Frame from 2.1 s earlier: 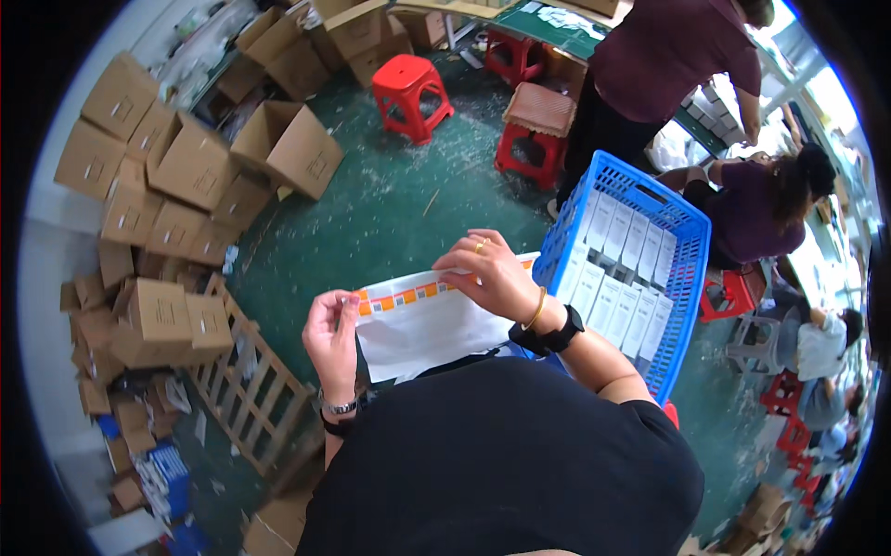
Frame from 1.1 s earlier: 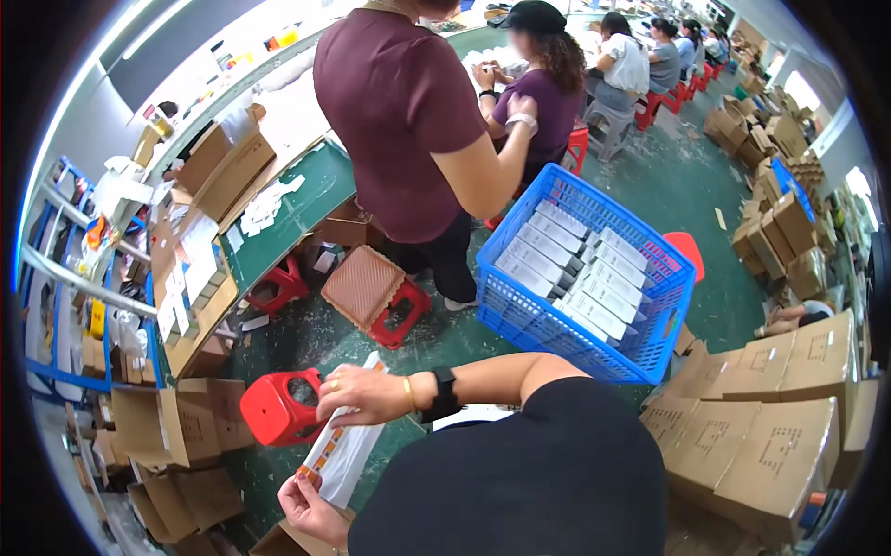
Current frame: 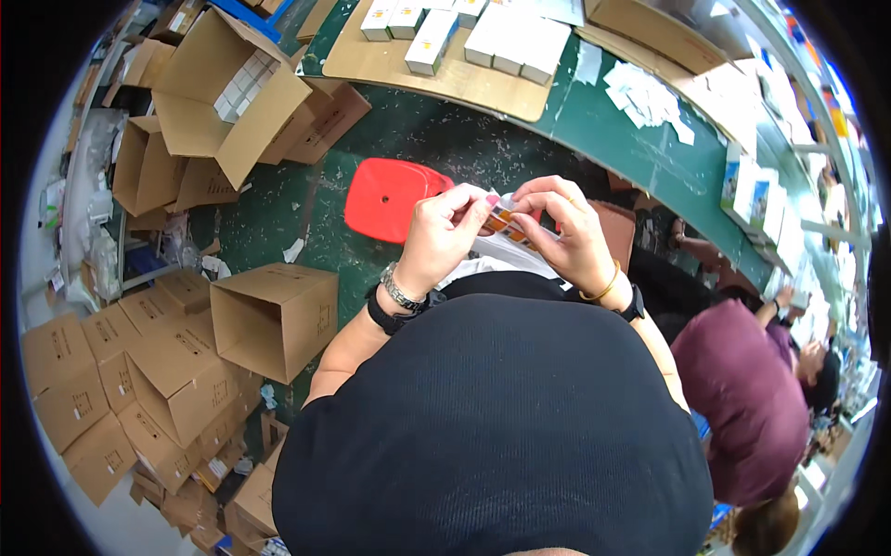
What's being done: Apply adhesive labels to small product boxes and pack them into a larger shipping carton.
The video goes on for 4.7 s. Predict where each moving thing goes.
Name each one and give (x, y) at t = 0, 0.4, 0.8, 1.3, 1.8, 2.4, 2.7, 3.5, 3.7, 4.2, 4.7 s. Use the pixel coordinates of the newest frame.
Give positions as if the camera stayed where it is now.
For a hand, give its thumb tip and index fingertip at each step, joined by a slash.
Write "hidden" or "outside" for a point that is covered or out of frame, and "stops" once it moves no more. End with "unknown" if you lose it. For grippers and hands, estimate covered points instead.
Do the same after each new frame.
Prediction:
white backing sheet with orange labels: (507, 236) (505, 142) (452, 91) (367, 90) (365, 97) (361, 88) (370, 87) (403, 83) (427, 91) (396, 111) (396, 111)
small white product box: (379, 17) (379, 17) (379, 17) (379, 17) (377, 11) (357, 9) outside outside stops
small white product box: (406, 14) (406, 14) (406, 14) (406, 14) (407, 14) (385, 7) outside outside stops
small white product box: (432, 40) (432, 40) (432, 40) (432, 40) (416, 47) (401, 23) outside outside stops
small white product box: (486, 33) (486, 33) (486, 33) (486, 33) (486, 33) (486, 33) (486, 33) (486, 33) (491, 33) (440, 56) (433, 51)
small white product box: (515, 42) (515, 42) (515, 42) (515, 42) (515, 42) (515, 42) (515, 42) (515, 42) (517, 41) (467, 65) (461, 53)
small white product box: (544, 50) (544, 50) (544, 50) (544, 50) (544, 50) (544, 50) (544, 50) (544, 50) (546, 50) (497, 76) (491, 67)
orange QR code sticker: (498, 218) (495, 125) (489, 54) (452, 47) (419, 54) hidden hidden hidden hidden hidden hidden
left hand: (488, 202)/(493, 204) (462, 116)/(474, 109) (422, 42)/(429, 41) (381, 50)/(389, 34) (393, 34)/(403, 24) (362, 28)/(365, 13) (372, 23)/(376, 8) (442, 33)/(449, 11) (476, 62)/(491, 36) (422, 91)/(432, 70) (413, 81)/(419, 60)
right hand: (520, 218)/(523, 209) (496, 105)/(492, 92) (498, 58)/(498, 53) (434, 76)/(454, 48) (409, 81)/(427, 46) (395, 52)/(407, 17) (406, 30)/outside (536, 55)/(576, 41) (530, 59)/(573, 46) (460, 98)/(504, 70) (481, 79)/(505, 63)

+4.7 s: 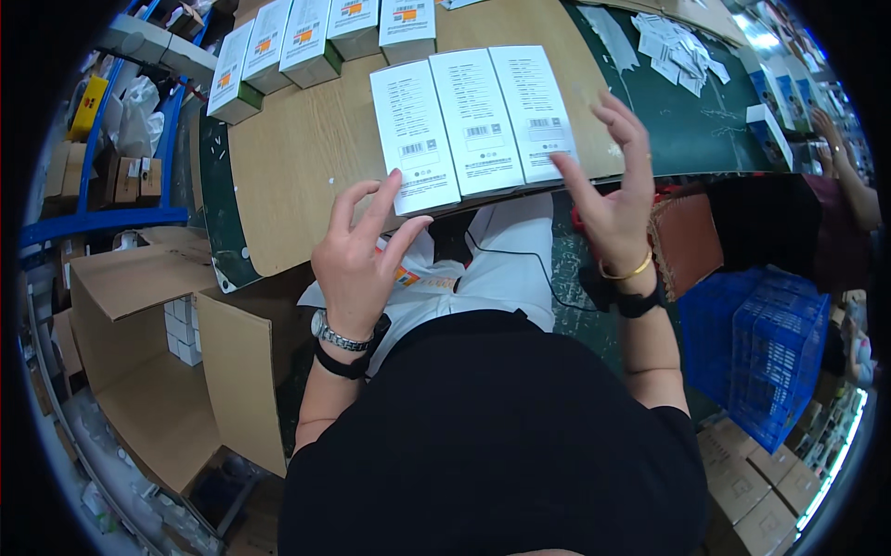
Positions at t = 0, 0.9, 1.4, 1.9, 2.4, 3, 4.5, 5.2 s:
orange QR code sticker: hidden (452, 183) (466, 195) (470, 192) (470, 195) stops
left hand: (420, 215)/(405, 171) (390, 210)/(393, 188) (401, 212)/(401, 191) (406, 213)/(407, 193) (401, 214)/(403, 192) (399, 217)/(402, 192) (396, 222)/(400, 198) unknown
right hand: (558, 153)/(595, 104) (461, 188)/(474, 186) (471, 199)/(483, 202) (476, 195)/(486, 196) (476, 201)/(488, 199) stops

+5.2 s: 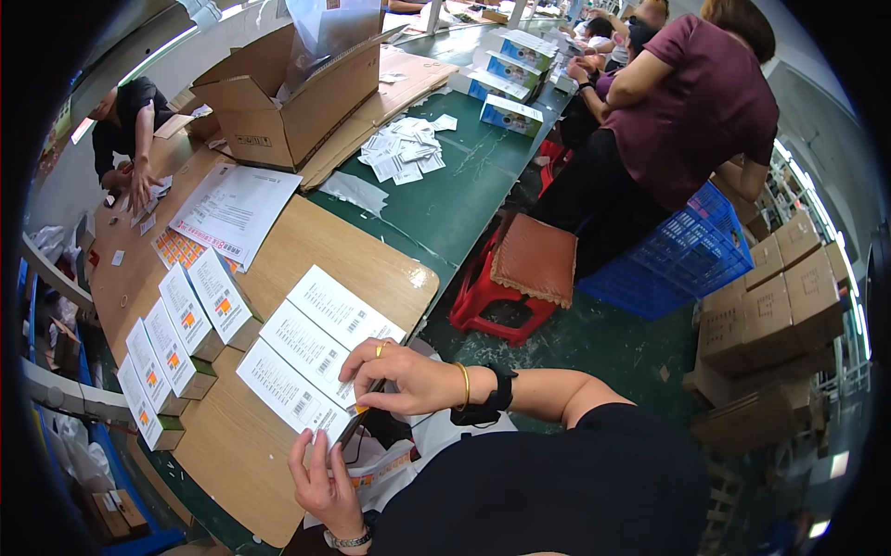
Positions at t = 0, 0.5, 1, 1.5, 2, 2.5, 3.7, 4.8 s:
white backing sheet with orange labels: (383, 473) (383, 473) (383, 473) hidden hidden hidden hidden (384, 452)
orange QR code sticker: (356, 409) (353, 419) (318, 414) (314, 416) stops
right hand: (364, 407)/(370, 402) (360, 411)/(362, 403) (325, 398)/(322, 394) (322, 401)/(318, 398) (322, 402)/(319, 399) (320, 401)/(317, 397) (319, 401)/(317, 395) (381, 443)/(361, 419)

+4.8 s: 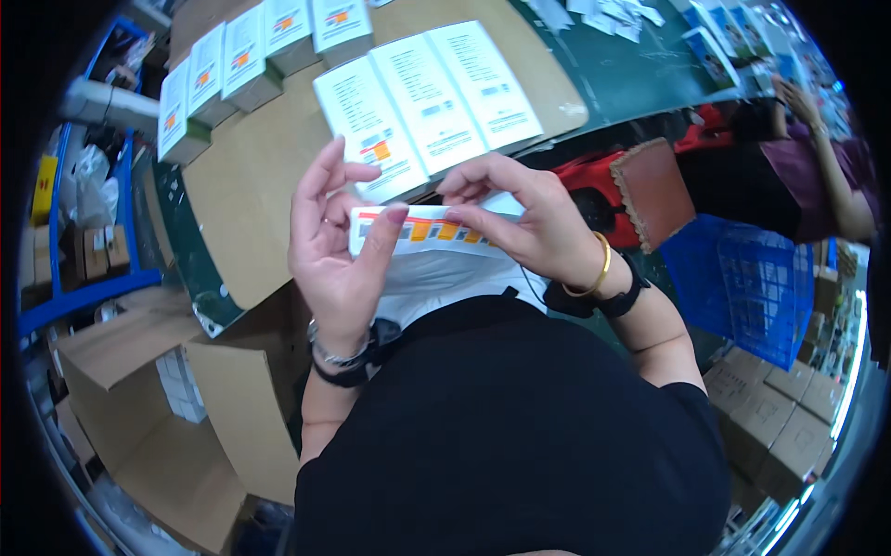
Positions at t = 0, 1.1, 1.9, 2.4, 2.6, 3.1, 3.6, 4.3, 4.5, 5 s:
white backing sheet with orange labels: (432, 250) (407, 230) (413, 237) (435, 241) (434, 245) (433, 247) (419, 243) (364, 245) stops
orange QR code sticker: hidden hidden hidden (486, 198) (477, 191) (465, 179) (471, 139) (438, 134) stops
left hand: (382, 202)/(348, 156) (257, 200)/(230, 186) (330, 193)/(307, 164) (458, 216)/(447, 203) (449, 211)/(444, 200) (443, 193)/(439, 187) (440, 184)/(431, 174) stops
right hand: (447, 233)/(442, 192) (520, 177)/(511, 171) (503, 187)/(498, 190) (501, 199)/(493, 158) (492, 201)/(486, 162) (485, 186)/(480, 164) (487, 152)/(485, 134) (447, 133)/(450, 121) stops

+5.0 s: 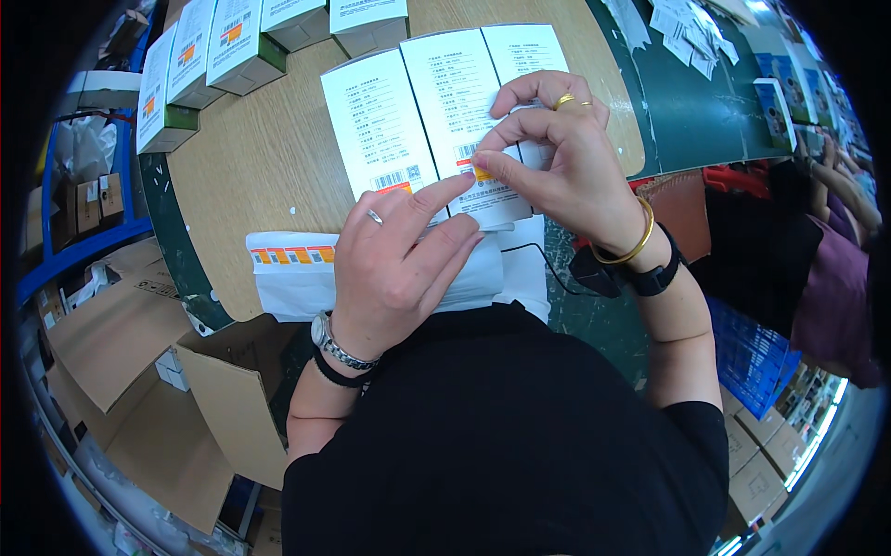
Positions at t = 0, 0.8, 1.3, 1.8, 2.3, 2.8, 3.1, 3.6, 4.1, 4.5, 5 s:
white backing sheet with orange labels: (369, 271) (466, 298) (473, 297) (478, 293) (425, 247) (372, 254) (366, 254) (369, 252) (371, 245) (388, 252) (390, 245)
orange QR code sticker: hidden (457, 236) (512, 242) (508, 230) (534, 163) (593, 155) (547, 167) (538, 167) (545, 170) (530, 155) (556, 170)
left hand: (469, 238)/(464, 226) (446, 249)/(450, 242) (480, 248)/(473, 241) (486, 226)/(488, 220) (513, 219)/(525, 185) (517, 228)/(530, 198) (508, 233)/(520, 203) (513, 233)/(520, 206) (509, 240)/(518, 215) (498, 235)/(509, 210) (500, 231)/(510, 205)
right hand: (483, 162)/(489, 153) (500, 256)/(499, 222) (549, 256)/(551, 224) (535, 247)/(546, 243) (550, 172)/(553, 166) (612, 160)/(611, 152) (563, 164)/(566, 156) (552, 162)/(556, 154) (550, 173)/(556, 167) (544, 166)/(563, 163) (571, 174)/(580, 173)

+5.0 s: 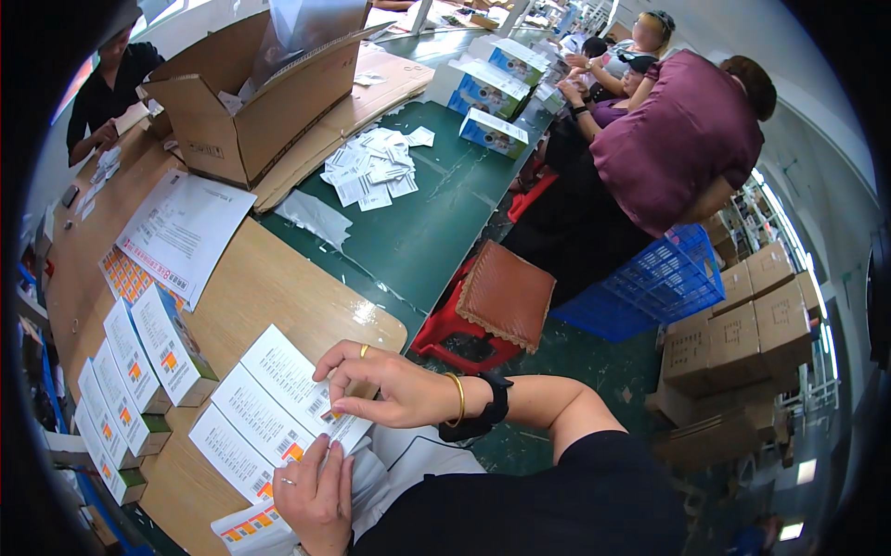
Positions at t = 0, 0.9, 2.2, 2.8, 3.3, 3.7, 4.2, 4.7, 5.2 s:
white backing sheet with orange labels: (292, 514) (269, 519) (267, 507) (281, 548) outside outside outside (267, 258) (252, 298)
small white product box: (237, 453) (237, 453) (237, 453) (237, 462) (238, 473) (238, 473) (238, 473) (238, 473) (240, 487)
small white product box: (265, 414) (265, 414) (265, 414) (270, 430) (260, 466) (260, 466) (260, 466) (260, 466) (265, 478)
small white product box: (298, 382) (298, 382) (298, 382) (300, 398) (289, 431) (289, 431) (289, 431) (289, 431) (296, 440)
orange QR code sticker: (266, 491) (266, 491) (266, 491) (266, 491) (266, 491) (266, 491) (266, 491) (266, 491) (262, 510)
orange QR code sticker: (292, 453) (292, 453) (292, 453) (292, 453) (292, 453) (292, 453) (292, 453) (292, 453) (290, 478)
orange QR code sticker: (334, 413) (339, 417) (335, 413) (332, 406) (310, 430) (310, 430) (310, 430) (310, 430) (319, 441)
left hand: (346, 464)/(335, 449) (350, 464)/(339, 447) (352, 464)/(341, 448) (328, 503)/(304, 482) (302, 528)/(278, 519) outside (328, 555)/outside (236, 507)/(200, 497) (265, 486)/(211, 466)
right hand: (339, 412)/(344, 405) (338, 411)/(338, 405) (335, 409)/(329, 397) (323, 419)/(306, 358) outside outside (416, 466)/(387, 436) (333, 239)/(340, 234) (318, 435)/(298, 389)

